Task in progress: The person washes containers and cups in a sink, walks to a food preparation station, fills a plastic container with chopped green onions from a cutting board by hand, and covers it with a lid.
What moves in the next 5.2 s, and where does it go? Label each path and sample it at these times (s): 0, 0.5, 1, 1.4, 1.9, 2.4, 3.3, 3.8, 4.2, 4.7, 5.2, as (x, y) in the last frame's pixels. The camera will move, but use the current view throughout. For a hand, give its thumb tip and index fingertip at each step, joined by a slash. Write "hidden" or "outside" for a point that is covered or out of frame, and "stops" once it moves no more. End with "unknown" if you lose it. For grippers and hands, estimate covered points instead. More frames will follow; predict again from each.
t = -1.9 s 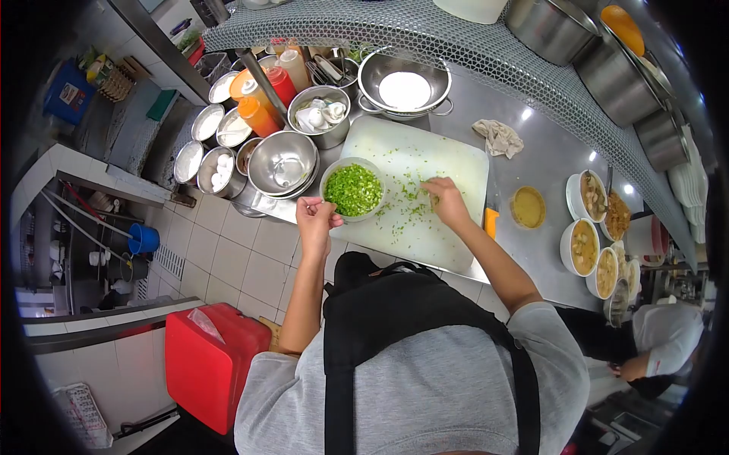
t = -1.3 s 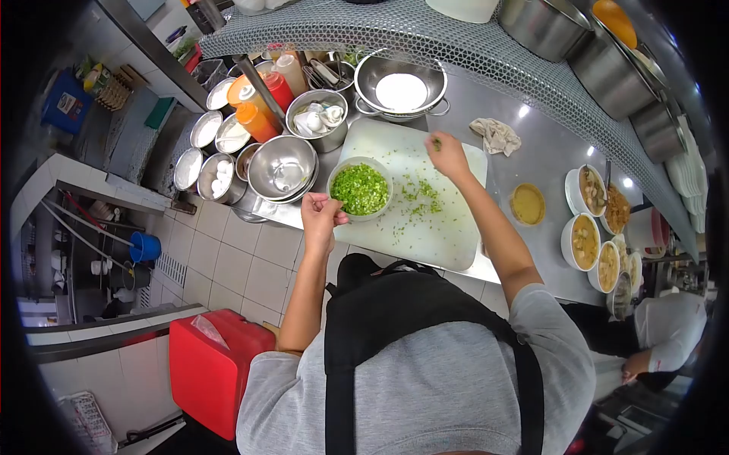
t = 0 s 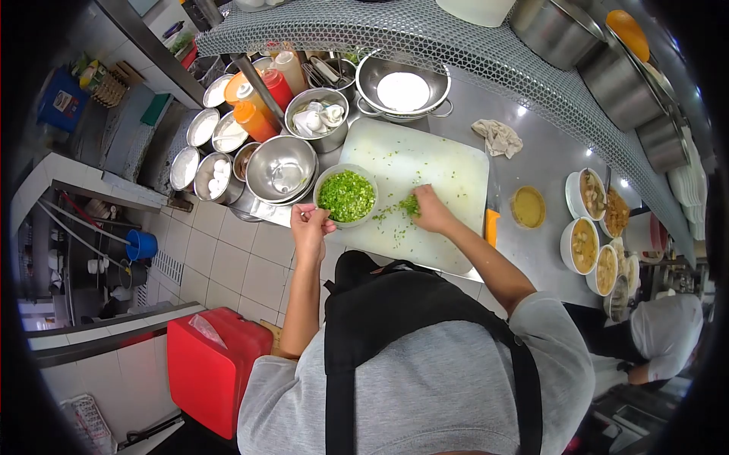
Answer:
clear round plastic container: (346, 196) (348, 199) (351, 204) (329, 245) (370, 294) (388, 273) (381, 272) (393, 273) (385, 273) (370, 270) (370, 270)
loose chopped green onions: (409, 206) (400, 203) (364, 199) (399, 207) (396, 216) (389, 213) (386, 212) (386, 212) (386, 212) (386, 216) (373, 262)
left hand: (325, 209)/(314, 205) (327, 212)/(316, 210) (338, 216)/(324, 214) (313, 265)/(300, 262) (357, 305)/(346, 301) (376, 280)/(366, 275) (370, 279)/(360, 274) (381, 278)/(371, 272) (376, 279)/(367, 274) (362, 276)/(352, 273) (361, 278)/(351, 275)
right hand: (413, 216)/(415, 192) (408, 206)/(401, 197) (355, 198)/(351, 190) (415, 155)/(417, 154) (400, 198)/(401, 194) (405, 221)/(401, 219) (421, 225)/(418, 221) (426, 228)/(425, 227) (394, 264)/(393, 262) (393, 198)/(393, 196) (372, 258)/(371, 256)

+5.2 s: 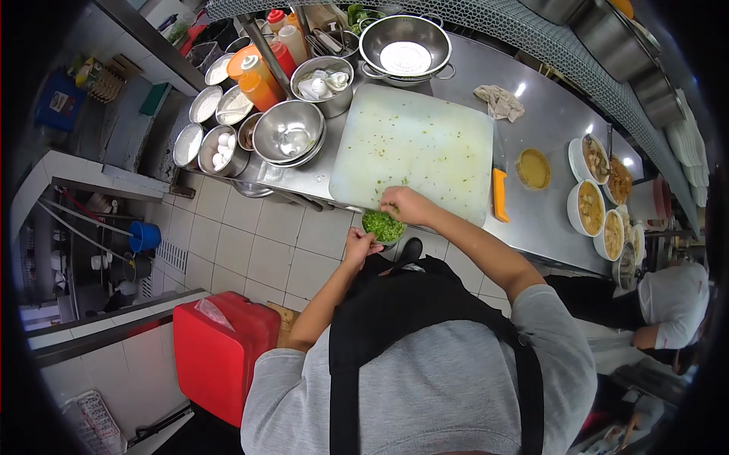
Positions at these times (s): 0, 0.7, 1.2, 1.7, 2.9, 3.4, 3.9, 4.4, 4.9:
clear round plastic container: (383, 226) (382, 227) (370, 224) (370, 229) (390, 231) (410, 231) (399, 233) (394, 249) (416, 261)
loose chopped green onions: (387, 212) (382, 226) (370, 222) (369, 228) (389, 230) (410, 230) (399, 232) (393, 252) (417, 266)
left hand: (374, 235)/(363, 232) (372, 236)/(361, 233) (362, 235)/(351, 233) (361, 240)/(351, 239) (378, 241)/(367, 238) (400, 236)/(389, 232) (389, 241)/(377, 237) (390, 265)/(377, 268) (420, 278)/(409, 286)
right hand: (386, 208)/(385, 206) (401, 182)/(399, 179) (377, 171)/(378, 169) (391, 112)/(392, 111) (431, 129)/(435, 129) (412, 207)/(413, 205) (443, 189)/(446, 187) (434, 139)/(438, 135) (424, 242)/(424, 239)

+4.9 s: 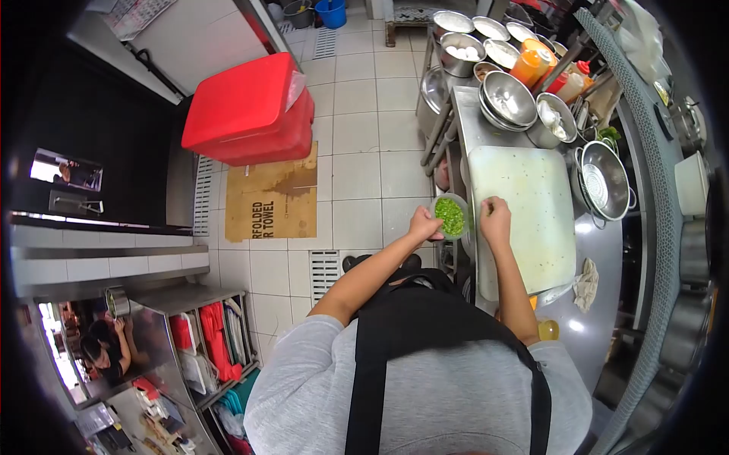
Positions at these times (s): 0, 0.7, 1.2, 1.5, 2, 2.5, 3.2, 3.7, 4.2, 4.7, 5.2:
clear round plastic container: (450, 216) (445, 226) (415, 242) (396, 246) (476, 190) (528, 190) (533, 178) stops
loose chopped green onions: (449, 216) (445, 228) (411, 248) (390, 254) (477, 193) (535, 191) (552, 179) stops
left hand: (440, 222)/(428, 215) (438, 233)/(425, 227) (401, 254)/(388, 250) (377, 264)/(364, 260) (459, 200)/(444, 189) (525, 190)/(515, 178) (560, 197)/(575, 176) (548, 186)/(562, 174) (562, 165)/(564, 159) (549, 154)/(551, 151) (577, 174)/(582, 172)
right hand: (486, 204)/(487, 204) (454, 218)/(454, 215) (399, 236)/(408, 235) (368, 228)/(373, 230) (481, 163)/(487, 159) (600, 177)/(564, 169) (592, 152)/(559, 158) (586, 140)/(557, 154) (574, 142)/(556, 147) (564, 168)/(568, 167) (564, 168)/(575, 166)

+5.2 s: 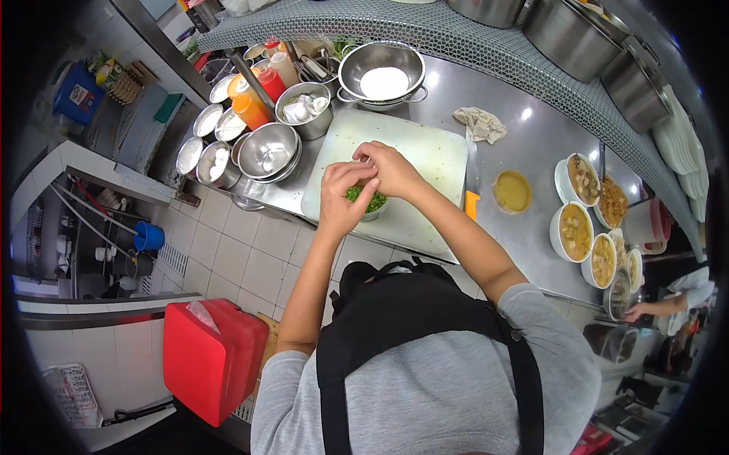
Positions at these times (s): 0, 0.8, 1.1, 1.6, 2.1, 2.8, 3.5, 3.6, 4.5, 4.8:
clear round plastic container: (366, 197) (366, 197) (366, 197) (304, 180) (342, 184) (342, 184) (342, 184) (342, 184) (342, 184) (340, 190)
round olive-yellow lid: (513, 191) (513, 191) (513, 191) (513, 191) (513, 191) (506, 179) (357, 154) (341, 174) (334, 178) (336, 179)
loose chopped green onions: (369, 199) (369, 199) (369, 199) (304, 178) (340, 183) (340, 183) (340, 183) (340, 183) hidden hidden
left hand: (368, 179)/(367, 172) (359, 187)/(353, 183) (340, 193)/(327, 187) (279, 189)/(278, 191) (332, 172)/(315, 177) (505, 198)/(506, 194) (302, 175)/(302, 171) (296, 175)/(298, 173) (322, 189)/(296, 167) (353, 214)/(303, 168)
right hand: (360, 178)/(362, 160) (363, 173)/(371, 165) (371, 173)/(380, 172) (424, 160)/(430, 167) (439, 192)/(443, 200) (530, 223)/(523, 234) (376, 167)/(387, 160) (361, 193)/(370, 180) (362, 150)/(366, 152) (365, 156)/(370, 161)

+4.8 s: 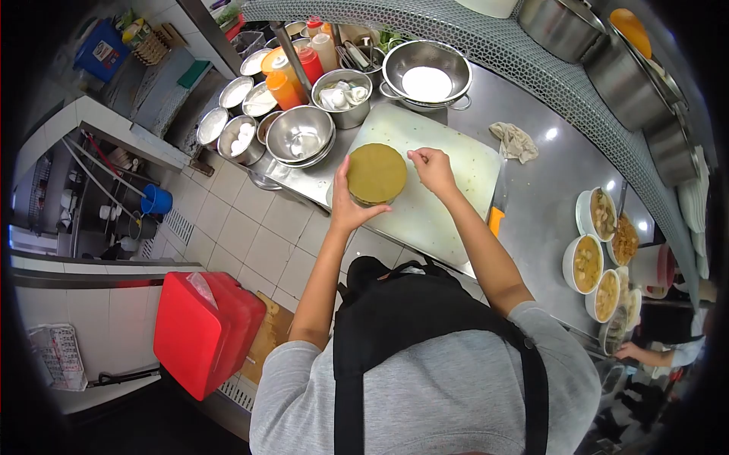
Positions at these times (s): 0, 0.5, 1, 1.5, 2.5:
left hand: (390, 212)/(347, 156) (390, 206)/(355, 159) (395, 204)/(332, 166) (399, 204)/(337, 170) (394, 206)/(341, 166)

